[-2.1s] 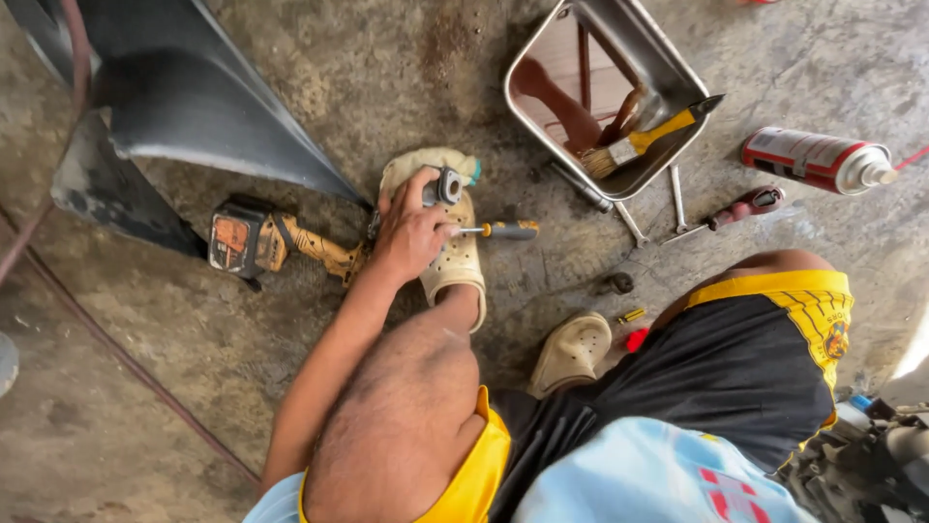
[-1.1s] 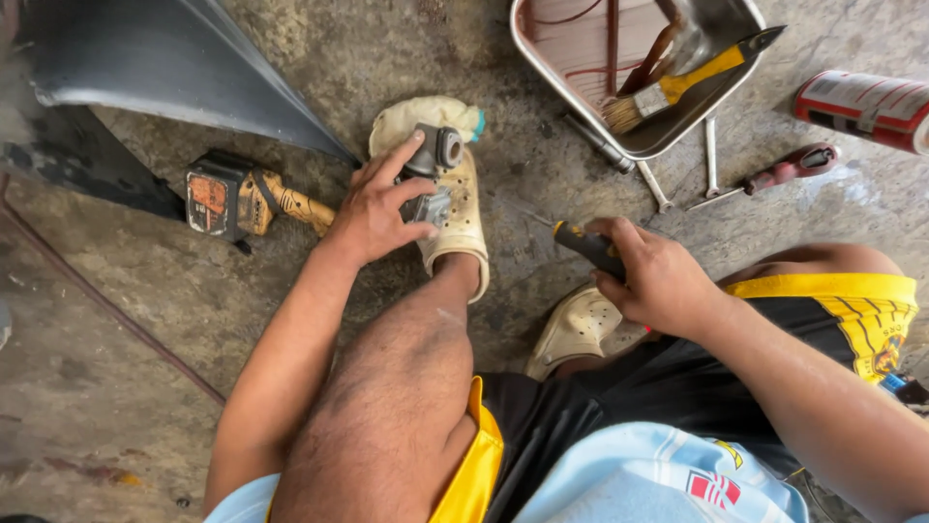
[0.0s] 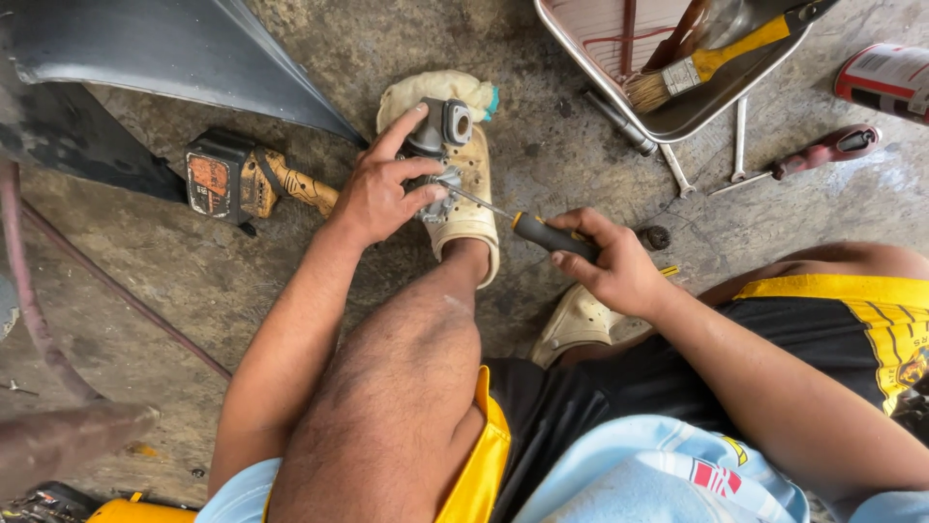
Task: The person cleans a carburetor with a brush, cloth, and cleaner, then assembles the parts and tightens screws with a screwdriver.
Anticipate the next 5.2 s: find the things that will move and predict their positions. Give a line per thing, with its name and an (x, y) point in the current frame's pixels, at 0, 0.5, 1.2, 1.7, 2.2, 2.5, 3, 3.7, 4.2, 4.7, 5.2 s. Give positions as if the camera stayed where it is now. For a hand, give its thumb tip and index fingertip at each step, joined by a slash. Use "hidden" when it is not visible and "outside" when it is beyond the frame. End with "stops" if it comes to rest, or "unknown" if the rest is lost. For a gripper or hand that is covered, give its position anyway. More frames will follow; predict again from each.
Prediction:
black and yellow screwdriver: (531, 228) (529, 227) (549, 175) (559, 179) (553, 182) (553, 183) (552, 184) (551, 181) (553, 180) (551, 184) (545, 184)
left hand: (444, 189)/(445, 171) (443, 192)/(440, 164) (444, 199)/(434, 168) (450, 201)/(451, 174) (447, 191)/(446, 175) (447, 190)/(446, 175) (447, 191)/(445, 175) (446, 192)/(445, 175) (448, 192)/(446, 175) (449, 197)/(445, 177) (449, 208)/(442, 182)
right hand: (557, 254)/(552, 220) (550, 256)/(547, 220) (612, 155)/(597, 159) (613, 181)/(613, 148) (605, 194)/(604, 155) (606, 195)/(601, 162) (603, 194)/(599, 162) (613, 169)/(600, 159) (607, 201)/(605, 154) (588, 199)/(588, 165) (580, 190)/(541, 163)

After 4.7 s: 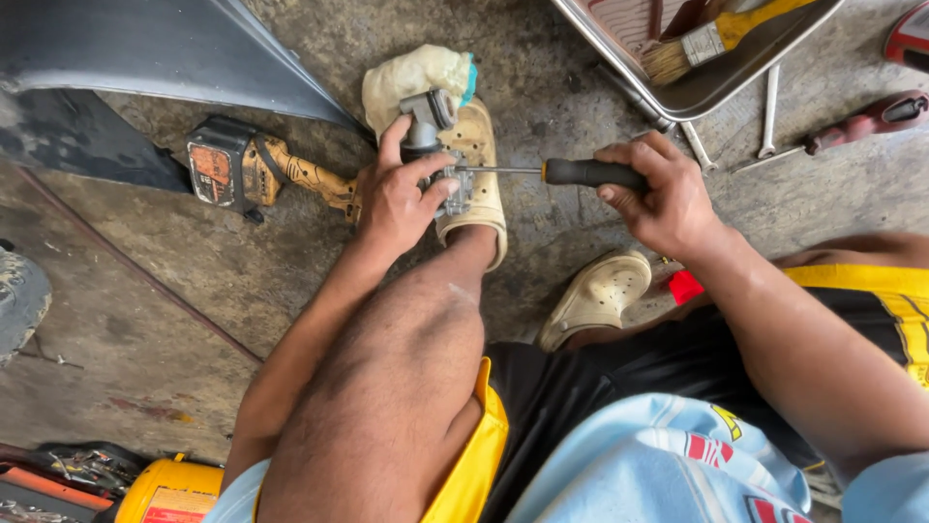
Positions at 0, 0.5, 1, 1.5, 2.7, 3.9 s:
gray metal carburetor: (434, 153) (431, 155) (430, 152) (433, 164) (437, 189) (435, 191)
black and yellow screwdriver: (560, 171) (554, 171) (555, 169) (594, 204) (560, 218) (569, 179)
left hand: (455, 184)/(451, 163) (456, 195)/(448, 168) (450, 195)/(441, 166) (445, 154)/(392, 97) (455, 221)/(444, 155) (456, 226)/(438, 151)
right hand: (599, 188)/(601, 151) (591, 178)/(550, 150) (592, 195)/(572, 160) (620, 237)/(619, 191) (585, 243)/(578, 214) (624, 187)/(630, 142)

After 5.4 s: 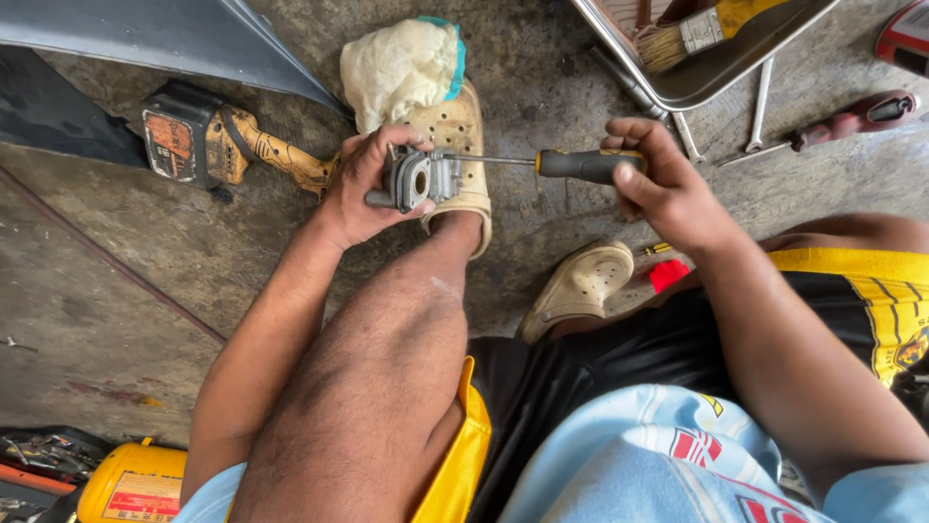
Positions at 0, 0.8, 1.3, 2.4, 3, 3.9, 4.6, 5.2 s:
gray metal carburetor: (420, 177) (420, 180) (419, 185) (420, 170) (395, 184) (490, 75) (574, 19) (326, 142)
black and yellow screwdriver: (556, 164) (554, 180) (566, 163) (562, 172) (540, 218) stops
yellow-handled paintbrush: hidden hidden hidden hidden (714, 28) (894, 0) outside outside
left hand: (435, 207)/(421, 145) (441, 212)/(417, 159) (431, 214)/(420, 163) (431, 198)/(423, 150) (416, 195)/(388, 156) (524, 74)/(517, 15) (602, 20)/outside (350, 145)/(320, 72)
right hand: (617, 167)/(609, 130) (582, 203)/(592, 166) (597, 183)/(599, 144) (593, 209)/(586, 182) (753, 17)/outside (803, 20)/outside outside (421, 66)/(437, 22)

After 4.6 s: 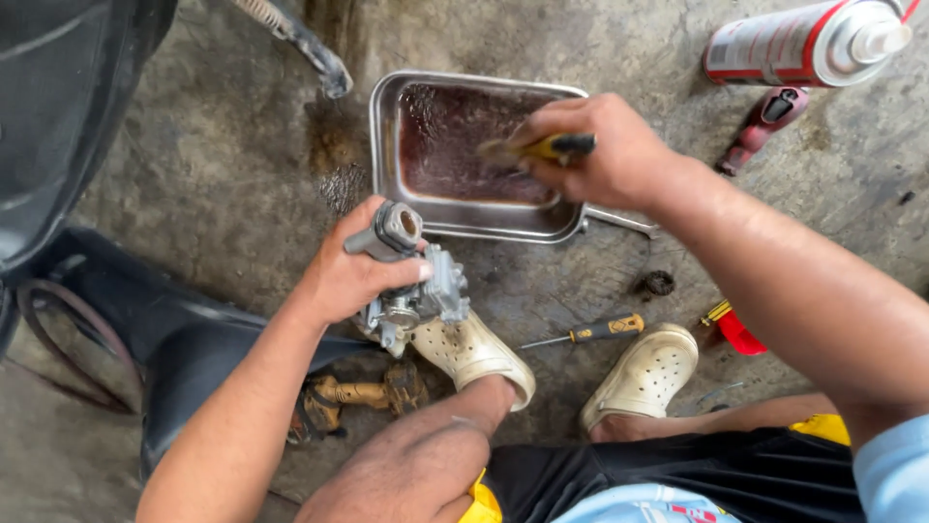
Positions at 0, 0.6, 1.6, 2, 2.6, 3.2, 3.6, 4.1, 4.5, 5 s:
gray metal carburetor: (409, 278) (321, 413) (379, 429) (379, 436) (374, 429) (386, 440) (337, 438) (345, 416) (345, 443) (361, 471)
cream and teal cloth: hidden (378, 317) (338, 403) (364, 412) (479, 375) (364, 394) outside (350, 510) (420, 387) (244, 469)
yellow-handled paintbrush: (540, 148) (537, 115) stops
left hand: (426, 267)/(410, 238) (335, 408)/(305, 374) (392, 427)/(363, 389) (396, 451)/(368, 404) (389, 445)/(360, 401) (410, 450)/(379, 407) (357, 436)/(331, 411) (359, 401)/(326, 399) (369, 447)/(312, 409) (362, 468)/(341, 376)
right hand: (529, 169)/(513, 148) (394, 302)/(390, 273) (372, 421)/(345, 398) (408, 431)/(341, 428) (519, 387)/(493, 328) (450, 417)/(381, 405) (416, 482)/(391, 443) (410, 458)/(383, 418) (483, 342)/(477, 329) (387, 429)/(313, 442)

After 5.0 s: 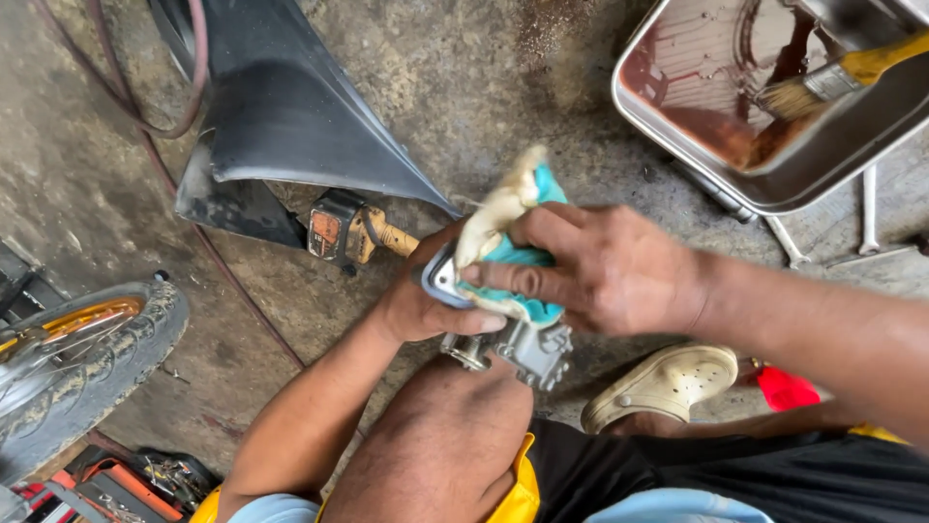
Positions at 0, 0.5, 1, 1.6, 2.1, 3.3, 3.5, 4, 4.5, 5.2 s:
gray metal carburetor: (491, 323) (459, 308) (490, 320) (474, 288) (508, 308) (522, 292) (525, 313) (529, 222) (431, 200) (513, 257)
cream and teal cloth: (508, 247) (714, 188) (501, 204) (600, 325) stops
left hand: (498, 320)/(512, 216) (450, 305)/(477, 253) (501, 313)/(520, 264) (485, 315)/(484, 230) (516, 339)/(504, 247) (537, 320)/(513, 245) (537, 362)/(521, 270) (377, 320)/(453, 184) (405, 204)/(385, 160) (522, 261)/(515, 205)
right hand: (529, 297)/(471, 266) (828, 76)/(716, 138) (495, 277)/(472, 237) (594, 385)/(572, 336) (586, 293)/(544, 252) (602, 255)/(566, 254) (584, 247)/(498, 269) (565, 282)/(626, 141) (471, 312)/(521, 202) (658, 285)/(653, 250)

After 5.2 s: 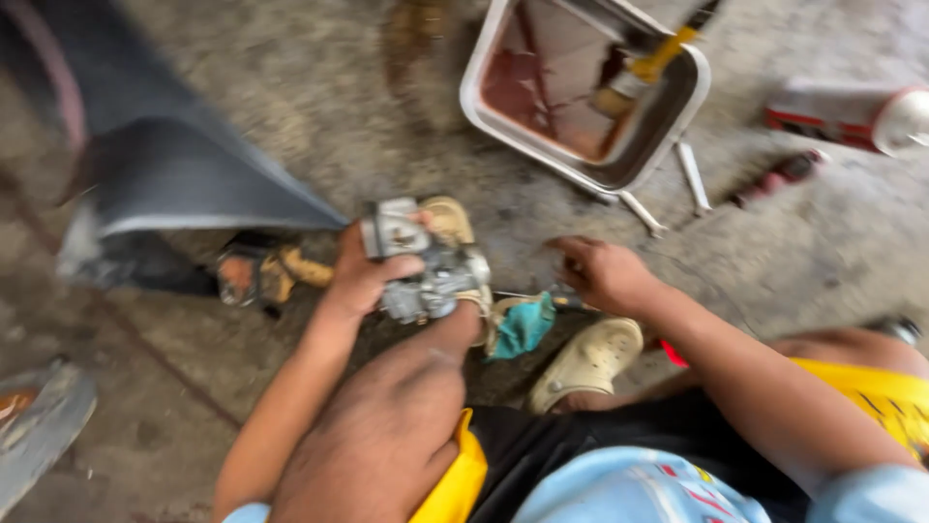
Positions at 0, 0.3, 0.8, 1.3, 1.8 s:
gray metal carburetor: (421, 264) (439, 263) (407, 219) (404, 176) (400, 173)
red and white spray can: (849, 116) (849, 116) (849, 116) outside (507, 248)
left hand: (429, 267)/(417, 219) (446, 278)/(436, 218) (394, 190)/(398, 169) (410, 175)/(381, 127) (396, 164)/(365, 126)
right hand: (559, 276)/(551, 247) (601, 303)/(597, 264) (828, 131)/outside (709, 150)/(814, 59) (475, 299)/(470, 222)

